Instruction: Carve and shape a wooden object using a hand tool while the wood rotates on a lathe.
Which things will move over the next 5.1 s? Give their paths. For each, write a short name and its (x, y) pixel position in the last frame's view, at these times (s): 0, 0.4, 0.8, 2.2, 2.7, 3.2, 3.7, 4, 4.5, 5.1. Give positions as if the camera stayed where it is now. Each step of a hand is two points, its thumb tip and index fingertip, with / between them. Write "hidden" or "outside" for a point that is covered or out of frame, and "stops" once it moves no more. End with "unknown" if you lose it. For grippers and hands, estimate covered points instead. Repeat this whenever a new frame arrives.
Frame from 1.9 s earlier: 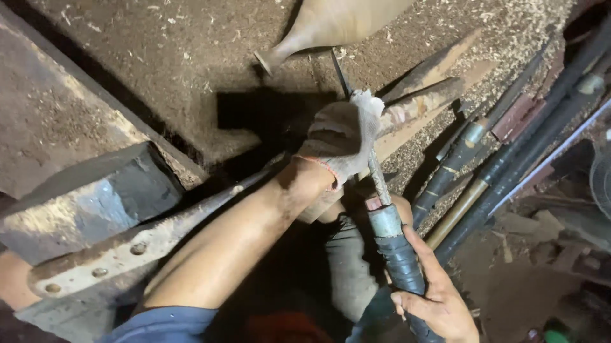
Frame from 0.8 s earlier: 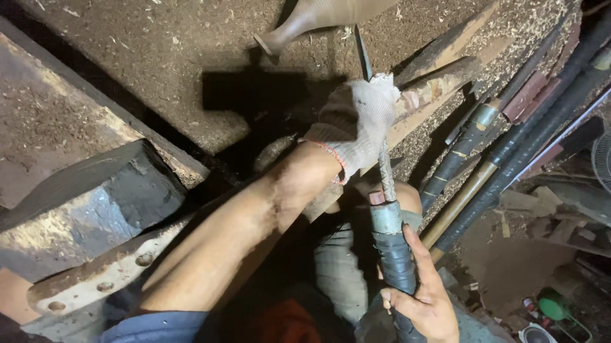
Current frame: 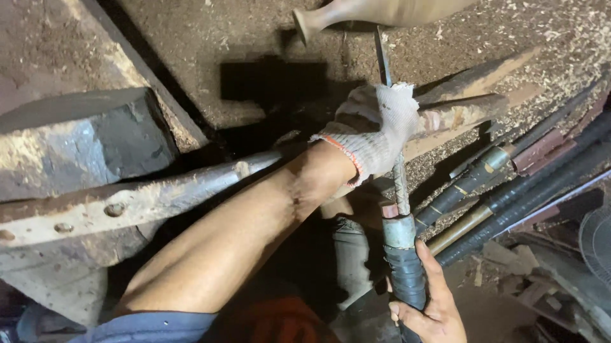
long turning chisel with black-wrapped handle: (401, 192) (407, 195) (401, 195) (380, 200) (374, 191) (322, 216) (313, 168) (313, 191) (311, 198) (309, 204)
long wooden tool-rest bar with holes: (258, 162) (265, 165) (259, 161) (303, 109) (303, 109) (261, 90) (247, 71) (255, 94) (250, 89) (240, 99)
left hand: (403, 115)/(379, 112) (398, 136)/(384, 107) (399, 124)/(396, 104) outside outside (240, 98)/(241, 77) (336, 65)/(343, 59) (348, 79)/(337, 88) (344, 81)/(331, 84) (314, 99)/(336, 76)
right hand: (394, 311)/(418, 246) (406, 309)/(428, 245) (390, 313)/(416, 249) (392, 274)/(389, 254) (376, 287)/(395, 238) (334, 278)/(353, 259) unknown

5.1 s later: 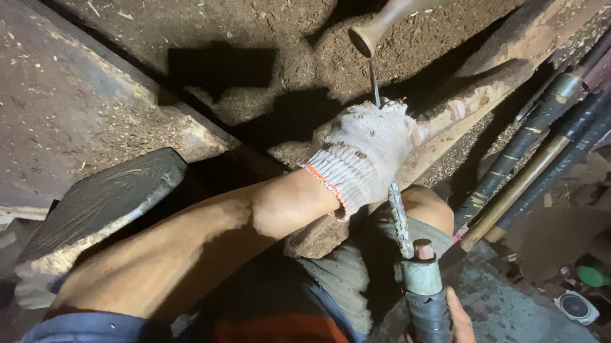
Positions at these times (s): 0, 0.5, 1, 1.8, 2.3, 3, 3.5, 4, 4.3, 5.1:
long turning chisel with black-wrapped handle: (403, 236) (405, 235) (401, 236) (410, 231) (421, 243) (419, 222) (424, 217) (427, 215) stops
long wooden tool-rest bar with holes: (325, 176) (323, 182) (322, 181) (332, 181) (345, 171) (337, 182) (338, 184) (341, 186) stops
left hand: (401, 156)/(421, 126) (404, 149)/(405, 138) (395, 155)/(408, 135) (381, 170)/(391, 137) (354, 168)/(344, 154) (409, 160)/(411, 134) (411, 155)/(410, 122) (424, 145)/(415, 119) (439, 138)/(415, 121) (417, 168)/(415, 127)
right hand: (450, 288)/(416, 296) (455, 289)/(420, 296) (448, 289)/(413, 292) (456, 282)/(420, 289) (459, 290)/(431, 295) (456, 271)/(420, 281) (466, 268)/(433, 269) (470, 264)/(437, 262) (474, 264)/(441, 262) (472, 257)/(437, 264)

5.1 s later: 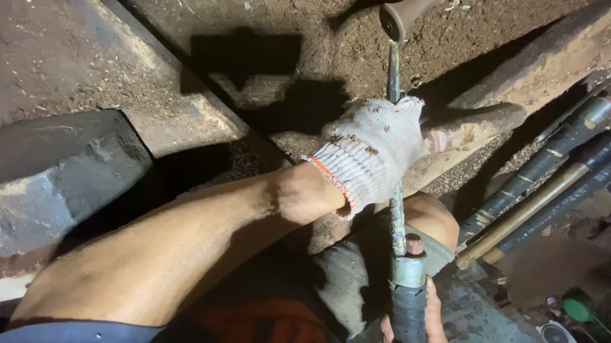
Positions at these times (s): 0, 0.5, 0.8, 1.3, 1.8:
long wooden tool-rest bar with holes: (301, 186) (301, 184) (304, 185) (294, 188) (285, 182)
left hand: (392, 180)/(400, 133) (435, 147)/(409, 126) (419, 157)/(407, 128) (385, 153)/(384, 124) (379, 154)/(390, 125)
right hand: (436, 285)/(398, 284) (425, 285)/(391, 290) (429, 291)/(392, 295) (436, 286)/(400, 277) (424, 282)/(390, 295)

